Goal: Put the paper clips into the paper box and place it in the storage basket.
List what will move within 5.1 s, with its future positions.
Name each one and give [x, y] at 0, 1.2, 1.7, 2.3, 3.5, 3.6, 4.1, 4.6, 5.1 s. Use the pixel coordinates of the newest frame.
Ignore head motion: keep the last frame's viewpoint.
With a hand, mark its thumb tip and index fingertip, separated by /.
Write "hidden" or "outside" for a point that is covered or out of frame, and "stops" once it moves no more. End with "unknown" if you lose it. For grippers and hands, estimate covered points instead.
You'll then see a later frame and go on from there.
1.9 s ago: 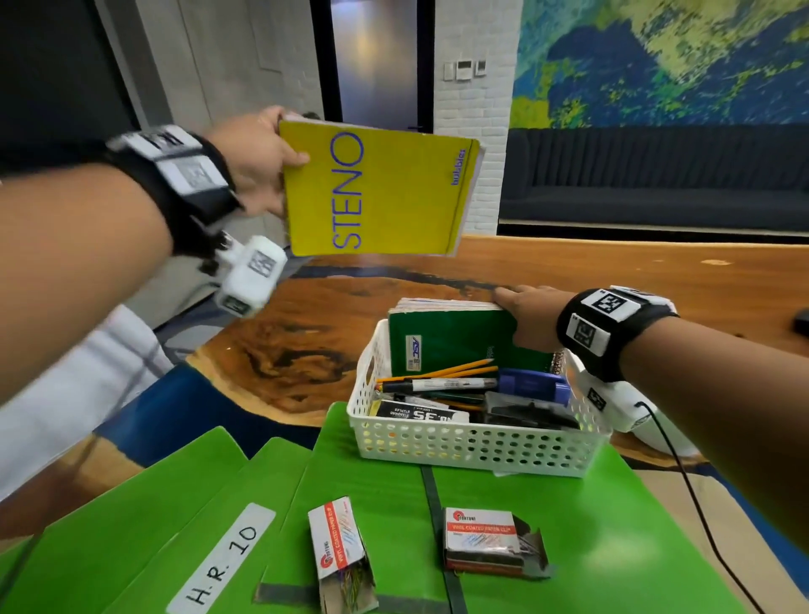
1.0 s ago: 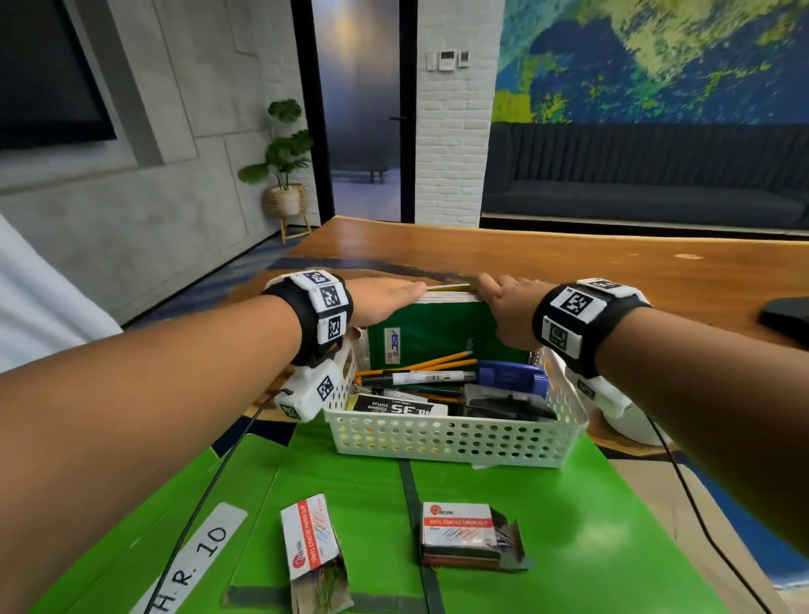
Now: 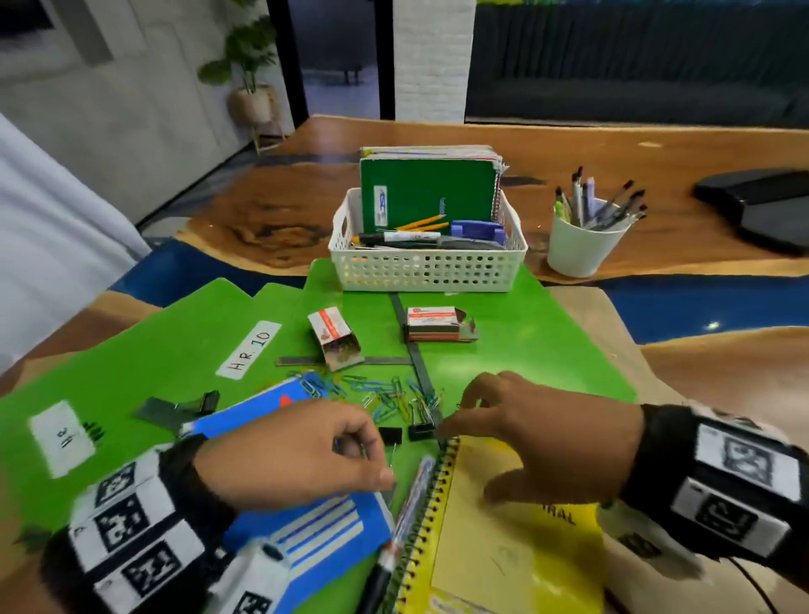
white marker with black cap: [399, 529] [432, 196] [408, 237] stops
yellow sticky note pad: [487, 538] [487, 538] [487, 538] [508, 412] [368, 222] [347, 217] [359, 215] [347, 215] [347, 215]
yellow spiral notebook: [512, 538] [512, 538] [512, 538] [517, 452] [503, 398] [503, 398] [503, 398] [503, 398] [481, 348]
left hand: [397, 478]/[379, 470] [294, 334]/[304, 334] [299, 337]/[311, 337] [308, 326]/[339, 323] [341, 210]/[352, 191] [326, 198]/[336, 189] [353, 237]/[343, 227] [419, 292]/[397, 288] [358, 316]/[367, 315]
right hand: [480, 500]/[432, 427] [468, 185]/[465, 192] [447, 384]/[425, 362] [510, 353]/[485, 322] [467, 267]/[469, 237] [476, 287]/[471, 245] [478, 302]/[469, 247] [487, 371]/[444, 318] [503, 310]/[485, 287]

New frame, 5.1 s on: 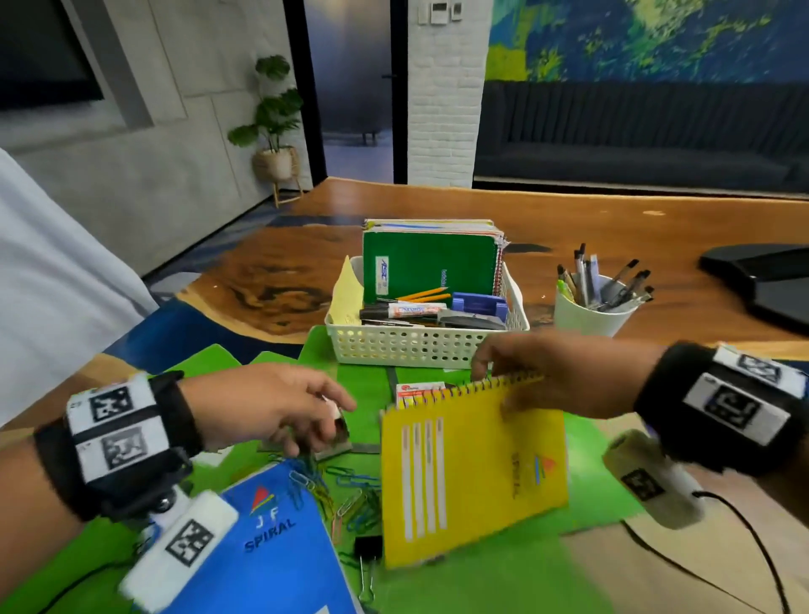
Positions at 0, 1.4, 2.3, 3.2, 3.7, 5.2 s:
yellow spiral notebook: [474, 466] [432, 216] [424, 234] [424, 234] [424, 234] hidden
blue spiral notebook: [272, 551] [272, 551] [272, 551] [246, 578] [253, 339] [438, 216]
left hand: [344, 410]/[355, 406] [410, 201]/[422, 181] [350, 369]/[346, 353] [247, 466]/[235, 457] [247, 266]/[287, 254] [396, 224]/[408, 222]
right hand: [501, 409]/[482, 383] [464, 266]/[458, 236] [404, 316]/[408, 288] [364, 544]/[380, 513] [353, 446]/[364, 350] [461, 270]/[451, 237]

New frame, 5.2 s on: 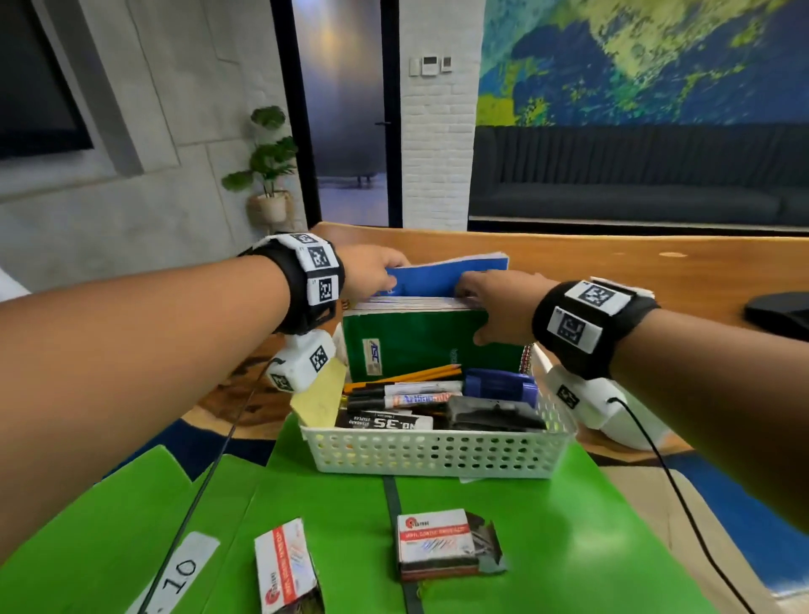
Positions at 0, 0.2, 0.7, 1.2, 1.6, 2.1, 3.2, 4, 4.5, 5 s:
black binder clip: outside outside outside outside outside outside [441, 423] hidden hidden hidden
black binder clip: outside outside outside outside outside outside outside outside outside [386, 418]
black binder clip: outside outside outside outside outside outside [367, 373] hidden hidden hidden
left hand: [392, 283]/[407, 280] [438, 285]/[416, 284] [423, 341]/[418, 278] [424, 355]/[408, 343] outside outside [374, 343]/[361, 360] outside outside [396, 421]/[393, 405]
right hand: [475, 339]/[460, 297] [478, 339]/[458, 269] [465, 318]/[453, 278] [433, 406]/[422, 382] outside outside [449, 417]/[444, 407] [466, 473]/[467, 398] [471, 467]/[469, 409] [481, 466]/[466, 420]

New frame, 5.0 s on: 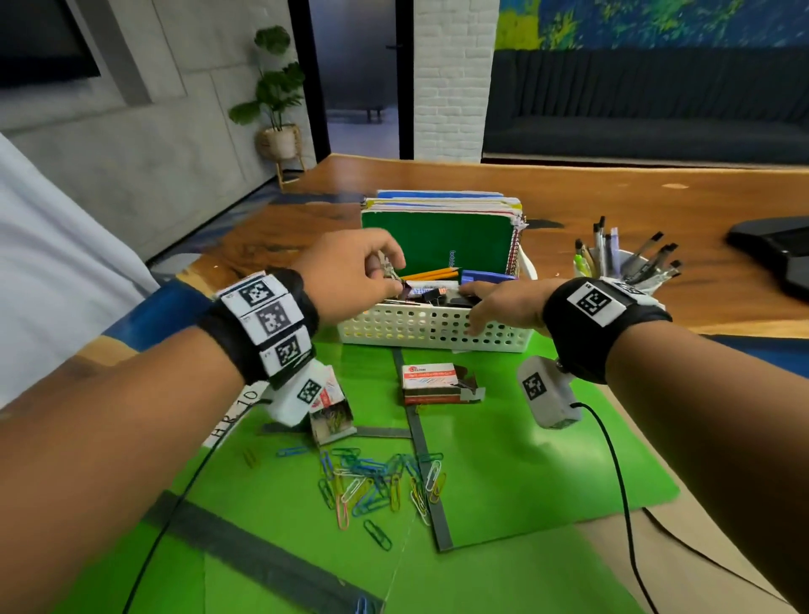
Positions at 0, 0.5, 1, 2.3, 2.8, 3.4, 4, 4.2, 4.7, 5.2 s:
red and white paper clip box: [330, 408] [319, 412] [224, 353] [279, 417] [263, 398] [214, 376] [283, 416] [276, 419] [273, 414] [278, 407]
bunch of colored paper clips: [377, 484] [377, 484] [377, 484] [377, 484] [377, 484] [341, 510] [348, 508] [348, 508] [348, 508] [370, 516]
left hand: [403, 287]/[401, 275] [309, 414]/[348, 392] [249, 371]/[281, 338] [329, 451]/[344, 390] [302, 439]/[332, 378] [265, 397]/[277, 352] [325, 457]/[342, 395] [327, 458]/[340, 399] [321, 448]/[341, 384] [307, 434]/[334, 379]
right hand: [468, 333]/[459, 306] [468, 339]/[458, 300] [428, 341]/[420, 286] [335, 403]/[330, 397] [345, 395]/[343, 368] [315, 488]/[311, 464] [344, 374]/[343, 363] [355, 390]/[351, 384] [332, 388]/[346, 402] [404, 525]/[387, 484]

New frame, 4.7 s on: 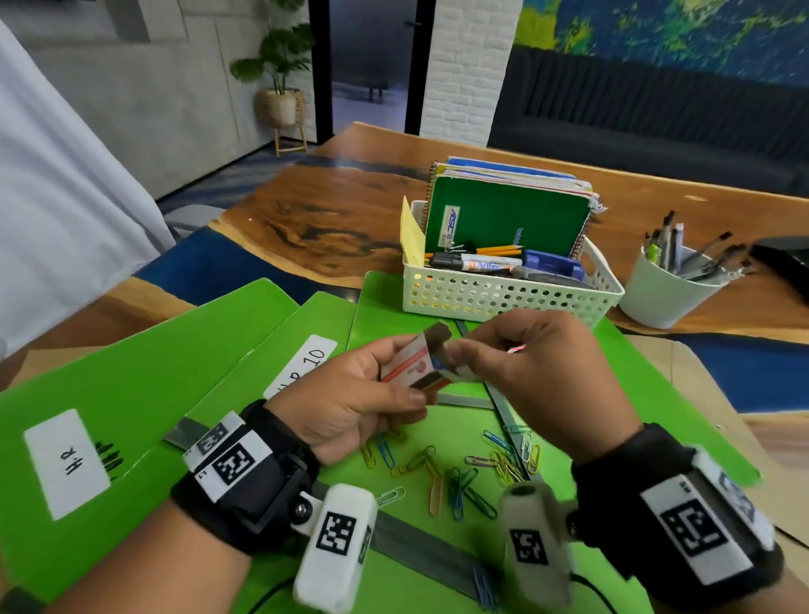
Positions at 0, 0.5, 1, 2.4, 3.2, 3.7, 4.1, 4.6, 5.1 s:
red and white paper clip box: [420, 361] [423, 350] [430, 363] [352, 298] hidden hidden hidden [377, 327] [396, 349]
bunch of colored paper clips: [455, 473] [457, 481] [436, 478] [436, 478] [436, 478] [436, 478] [436, 478] [410, 498] [438, 488]
left hand: [429, 406]/[439, 344] [415, 391]/[429, 339] [426, 406]/[440, 353] [342, 332]/[361, 287] unknown
right hand: [451, 344]/[464, 360] [504, 491]/[478, 450] [502, 351]/[493, 337] [418, 402]/[403, 387] unknown

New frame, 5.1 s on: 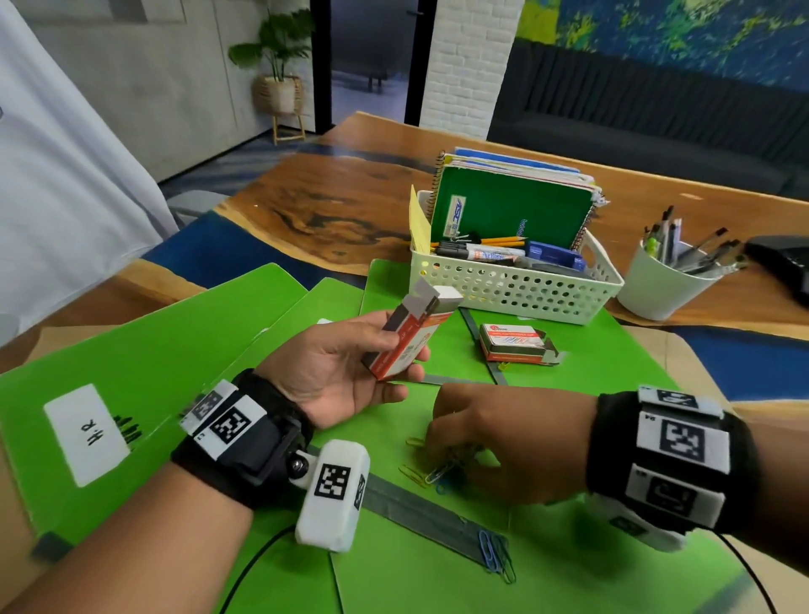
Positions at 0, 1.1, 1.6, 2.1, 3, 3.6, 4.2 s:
red and white paper clip box: [411, 330] [439, 369] [439, 361] [399, 306] [393, 302] [413, 331] [432, 364]
bunch of colored paper clips: [445, 466] [433, 456] [433, 456] [433, 456] [416, 473] [449, 469] [449, 469]
left hand: [401, 343]/[432, 326] [432, 400]/[446, 356] [427, 397]/[441, 345] [400, 321]/[415, 298] [394, 323]/[394, 291] [410, 360]/[408, 315] [423, 398]/[432, 343]
right hand: [460, 481]/[417, 462] [469, 344]/[452, 351] [458, 336]/[447, 330] [453, 325]/[420, 313] [436, 469]/[409, 463] [458, 342]/[439, 343] [441, 341]/[413, 352]

